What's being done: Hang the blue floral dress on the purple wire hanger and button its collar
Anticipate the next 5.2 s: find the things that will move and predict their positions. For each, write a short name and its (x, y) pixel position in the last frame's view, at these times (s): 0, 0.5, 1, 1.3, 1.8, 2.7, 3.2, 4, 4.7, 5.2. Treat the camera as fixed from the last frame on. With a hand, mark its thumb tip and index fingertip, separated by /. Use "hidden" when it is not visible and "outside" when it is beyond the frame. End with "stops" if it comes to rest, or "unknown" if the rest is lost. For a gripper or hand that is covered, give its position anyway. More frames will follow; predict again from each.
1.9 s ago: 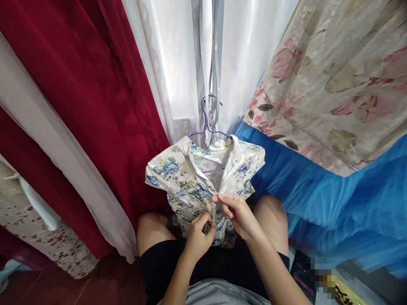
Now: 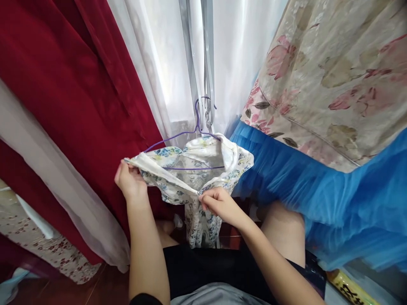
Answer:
blue floral dress: (197, 186) (218, 203) (231, 230) (256, 250) (266, 214) (217, 196) (213, 188) (204, 189) (199, 195) (146, 242)
purple wire hanger: (197, 140) (197, 140) (197, 140) (197, 140) (197, 140) (197, 140) (197, 140) (197, 140) (163, 137) (124, 173)
right hand: (199, 197)/(205, 213) (234, 212)/(238, 225) (235, 229)/(222, 229) (255, 230)/(250, 228) (273, 175)/(271, 170) (228, 145)/(227, 146) (229, 148)/(223, 146) unknown

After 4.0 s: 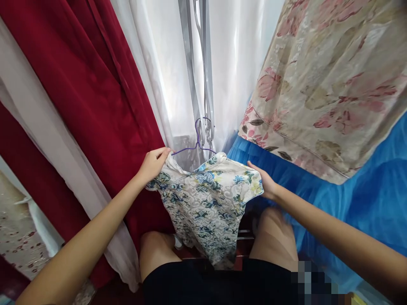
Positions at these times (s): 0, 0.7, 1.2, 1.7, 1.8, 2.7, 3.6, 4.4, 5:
blue floral dress: (207, 202) (202, 208) (153, 253) (174, 237) (197, 233) (213, 205) (213, 213) (215, 208) (224, 197)
purple wire hanger: (198, 151) (170, 153) (145, 184) (197, 178) (221, 170) (215, 143) (217, 152) stops
left hand: (169, 150)/(171, 157) (169, 149)/(167, 151) (189, 148)/(188, 152) (221, 163)/(213, 146) (222, 173)/(216, 152) (190, 209)/(185, 202) (196, 218)/(190, 212) (193, 219)/(179, 212) (227, 228)/(227, 225)

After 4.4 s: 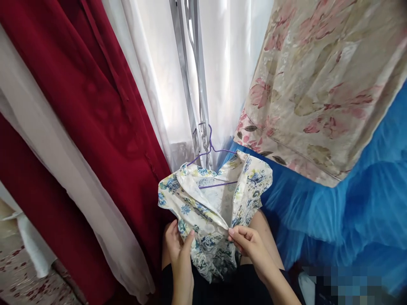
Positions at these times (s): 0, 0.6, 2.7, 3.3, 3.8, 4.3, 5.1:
blue floral dress: (213, 216) (222, 204) (229, 209) (270, 242) (259, 260) (264, 268) (204, 209)
left hand: (191, 229)/(177, 221) (226, 236)/(227, 233) (185, 202)/(186, 202) (260, 229)/(268, 234) (236, 249)/(242, 260) (223, 302)/(212, 294) (167, 181)/(173, 178)
right hand: (229, 227)/(231, 243) (223, 226)/(223, 242) (252, 208)/(249, 213) unknown

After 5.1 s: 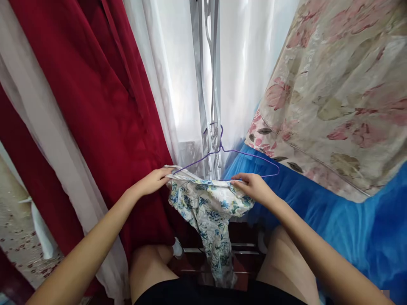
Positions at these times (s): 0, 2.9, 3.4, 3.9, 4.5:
blue floral dress: (210, 210) hidden hidden (203, 227) (203, 226)
purple wire hanger: (223, 161) hidden hidden (210, 160) (210, 160)

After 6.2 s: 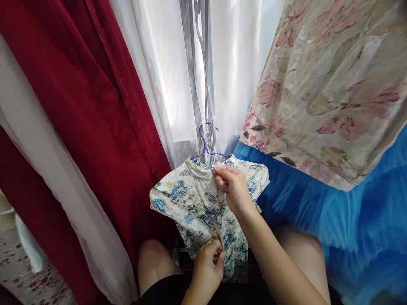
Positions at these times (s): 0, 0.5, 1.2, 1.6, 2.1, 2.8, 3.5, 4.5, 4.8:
blue floral dress: (207, 212) (220, 217) (209, 205) (222, 221) (254, 252) (250, 210) (218, 217) (217, 206) (216, 213)
left hand: (221, 253)/(224, 258) (211, 179)/(216, 170) (139, 191)/(142, 192) (184, 204)/(187, 204) (259, 222)/(256, 211) (240, 227)/(228, 235) (199, 207)/(190, 207) (172, 158)/(177, 154) (181, 156)/(179, 164)
right hand: (215, 167)/(216, 176) (219, 181)/(224, 191) (215, 227)/(223, 239) (241, 218)/(248, 231) (246, 242)/(236, 232) (269, 164)/(275, 164) (221, 165)/(221, 169) (226, 161)/(224, 170) (248, 161)/(242, 173)

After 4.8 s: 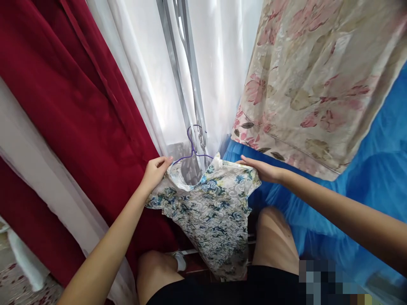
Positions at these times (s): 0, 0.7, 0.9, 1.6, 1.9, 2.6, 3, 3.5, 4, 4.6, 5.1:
blue floral dress: (210, 212) (208, 216) (203, 238) (153, 262) (213, 208) (210, 213) (215, 220) (212, 214) (212, 213) (220, 198) (218, 198)
purple wire hanger: (193, 158) (170, 155) (148, 176) (171, 201) (221, 149) (209, 151) (208, 156) stops
left hand: (172, 158)/(171, 166) (169, 156)/(168, 165) (153, 159)/(166, 173) (208, 180)/(209, 170) (159, 191)/(176, 189) (186, 227)/(185, 222) (194, 236)/(190, 231) (190, 244)/(188, 240) (195, 242)/(189, 234) (232, 235)/(233, 235) (228, 231)/(229, 231)
right hand: (238, 159)/(233, 171) (225, 159)/(230, 173) (213, 206)/(213, 218) (227, 212)/(231, 197) (258, 185)/(266, 174) (263, 176)/(261, 161) (268, 178)/(259, 157) (226, 235)/(227, 247) (232, 225)/(239, 247) (230, 230)/(231, 247) (226, 227)/(229, 245)

